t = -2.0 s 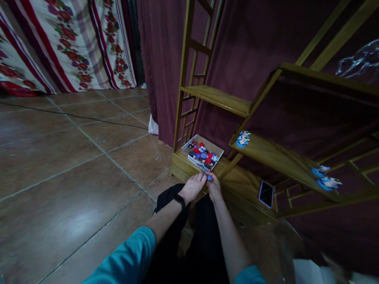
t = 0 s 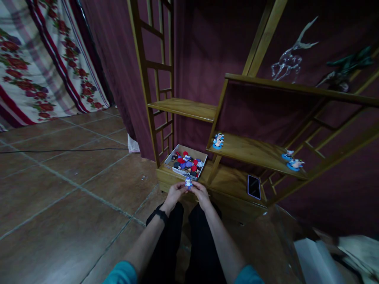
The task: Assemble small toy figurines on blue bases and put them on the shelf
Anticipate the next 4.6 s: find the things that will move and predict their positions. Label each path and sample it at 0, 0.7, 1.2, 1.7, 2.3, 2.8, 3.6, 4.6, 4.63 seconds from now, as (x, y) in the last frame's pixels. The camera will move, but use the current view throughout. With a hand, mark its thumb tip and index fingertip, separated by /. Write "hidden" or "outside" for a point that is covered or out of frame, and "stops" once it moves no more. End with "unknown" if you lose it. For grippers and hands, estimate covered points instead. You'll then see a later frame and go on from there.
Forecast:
white and purple figurine on a base: (188, 182) (189, 182) (190, 182) (190, 183) (191, 184) (192, 184) (208, 184) (229, 139) (229, 139)
right hand: (191, 187)/(191, 182) (191, 187)/(191, 182) (193, 185)/(191, 182) (193, 185)/(191, 183) (192, 187)/(191, 183) (191, 187)/(191, 183) (207, 184)/(207, 182) (229, 140)/(229, 138) (228, 140)/(229, 138)

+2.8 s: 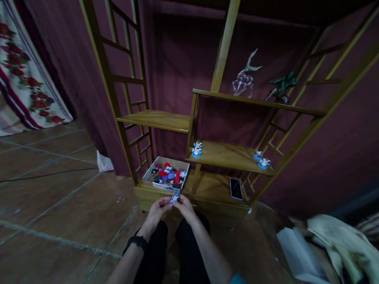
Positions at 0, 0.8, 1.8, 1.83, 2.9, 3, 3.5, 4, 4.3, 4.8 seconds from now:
white and purple figurine on a base: (175, 198) (190, 196) (207, 147) (208, 147) (208, 147) (207, 150) stops
left hand: (173, 205)/(173, 200) (174, 203)/(174, 198) (175, 202)/(174, 200) (175, 202)/(174, 200) (170, 201)/(170, 199) (168, 202)/(168, 199) (152, 193)/(150, 191) (148, 177)/(146, 174) (144, 173)/(143, 170) (147, 173)/(147, 170)
right hand: (173, 202)/(173, 198) (189, 196)/(190, 194) (207, 148)/(207, 146) (207, 148)/(207, 147) (210, 148)/(209, 145) (214, 150)/(214, 144) (185, 190)/(181, 189) (174, 176)/(171, 175) (174, 173)/(171, 173) (171, 175)/(171, 175)

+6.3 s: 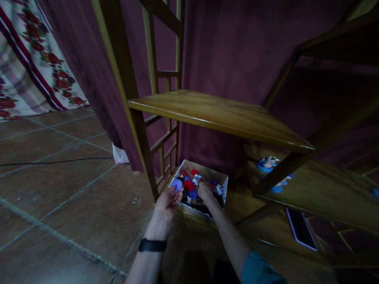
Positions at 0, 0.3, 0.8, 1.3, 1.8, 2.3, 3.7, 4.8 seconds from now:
round purple-blue base: (176, 185) (179, 186) (191, 189) (196, 189) (196, 193) (197, 193) (197, 196) (194, 194)
small white and purple figurine: (197, 180) (196, 179) (201, 184) (200, 184) (199, 185) (202, 186) (199, 190) (197, 190)
left hand: (176, 188)/(176, 185) (179, 189)/(178, 186) (191, 191)/(189, 188) (194, 189)/(193, 188) (194, 188)/(195, 190) (198, 192)/(197, 190) (196, 193)/(195, 192) (195, 193)/(195, 192)
right hand: (198, 186)/(196, 181) (198, 184)/(197, 178) (208, 187)/(206, 183) (201, 188)/(201, 181) (202, 190)/(200, 181) (204, 189)/(202, 181) (202, 192)/(198, 185) (201, 192)/(197, 186)

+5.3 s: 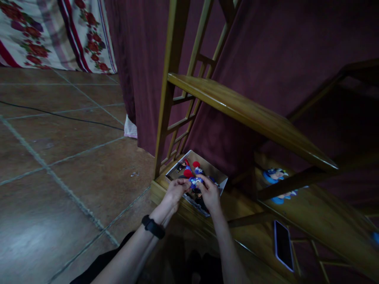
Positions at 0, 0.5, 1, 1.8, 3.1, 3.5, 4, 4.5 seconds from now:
round purple-blue base: (192, 184) (193, 181) (194, 182) (201, 170) (195, 183) (195, 185) (193, 184) (193, 183)
left hand: (194, 181)/(194, 182) (191, 182)/(189, 180) (195, 181)/(192, 178) (200, 179)/(201, 176) (195, 179)/(195, 178) (194, 180)/(194, 180) (191, 179)/(191, 180) (190, 180)/(190, 176)

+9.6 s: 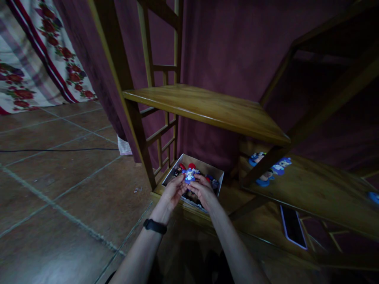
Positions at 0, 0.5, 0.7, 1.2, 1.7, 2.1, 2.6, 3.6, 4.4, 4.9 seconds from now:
round purple-blue base: (189, 179) (192, 177) (189, 177) (192, 180) (198, 183) (197, 183) (198, 184) (191, 179) (191, 190) (199, 270)
small white and purple figurine: (190, 174) (192, 171) (190, 171) (194, 173) (197, 175) (196, 176) (197, 176) (192, 173) (191, 183) (197, 256)
left hand: (185, 177)/(186, 175) (188, 180)/(189, 174) (185, 178)/(187, 174) (189, 180)/(190, 174) (193, 184)/(192, 174) (195, 186)/(193, 175) (195, 187)/(195, 176) (191, 183)/(189, 174) (191, 192)/(188, 186) (198, 270)/(192, 261)
right hand: (192, 183)/(194, 176) (192, 182)/(193, 177) (193, 180)/(193, 177) (197, 176)/(196, 171) (200, 175)/(199, 170) (200, 176)/(198, 171) (200, 177)/(198, 172) (196, 179)/(195, 175) (197, 188)/(196, 184) (209, 270)/(206, 255)

